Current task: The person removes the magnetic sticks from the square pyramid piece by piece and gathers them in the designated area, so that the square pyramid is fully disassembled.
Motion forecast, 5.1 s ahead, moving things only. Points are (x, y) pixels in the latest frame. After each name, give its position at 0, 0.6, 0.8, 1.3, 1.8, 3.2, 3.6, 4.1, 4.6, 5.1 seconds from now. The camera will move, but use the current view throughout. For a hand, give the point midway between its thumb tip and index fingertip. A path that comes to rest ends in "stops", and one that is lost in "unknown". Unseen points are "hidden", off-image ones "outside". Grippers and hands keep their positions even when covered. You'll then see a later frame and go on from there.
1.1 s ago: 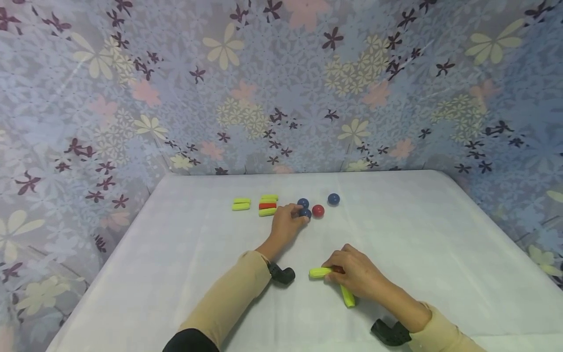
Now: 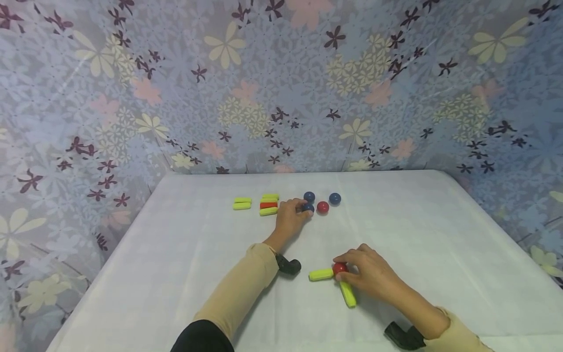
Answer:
yellow magnetic stick: (321, 275) (317, 273) (316, 272) (315, 272) (315, 270) (241, 209) stops
yellow magnetic stick: (347, 293) (342, 292) (339, 293) (339, 293) (339, 293) (339, 293) (339, 293) (327, 293) (324, 282) (326, 281)
red magnetic ball: (340, 269) (335, 268) (333, 268) (333, 268) (333, 269) (333, 270) (333, 272) (340, 276) (344, 280) (344, 279)
left hand: (316, 206) (312, 238) (316, 264) (320, 271) (319, 269) (249, 207) (249, 208) (249, 207) (248, 205) (320, 271)
right hand: (341, 268) (338, 267) (336, 267) (335, 267) (335, 267) (336, 268) (340, 267) (341, 278) (346, 280) (346, 281)

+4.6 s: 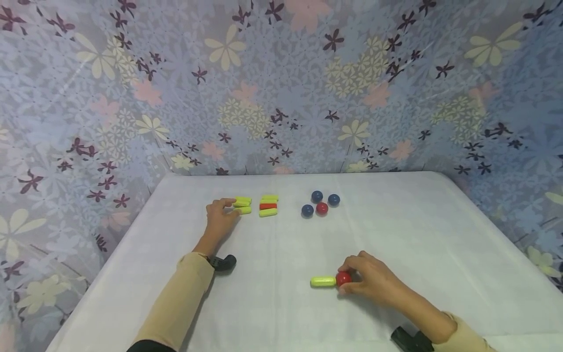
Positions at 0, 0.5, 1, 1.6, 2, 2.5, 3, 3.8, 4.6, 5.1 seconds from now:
yellow magnetic stick: (323, 282) (325, 281) (324, 281) (293, 261) (245, 225) (241, 213) stops
red magnetic ball: (343, 280) (343, 279) (343, 278) (342, 279) (343, 279) (343, 279) (343, 279) (342, 279) (347, 205) (345, 205)
left hand: (247, 206) (320, 271) (329, 280) (299, 262) (251, 224) (247, 212) (253, 227) (296, 303) stops
right hand: (345, 280) (345, 281) (345, 281) (345, 281) (346, 281) (347, 281) (346, 282) (345, 278) (352, 204) (351, 204)

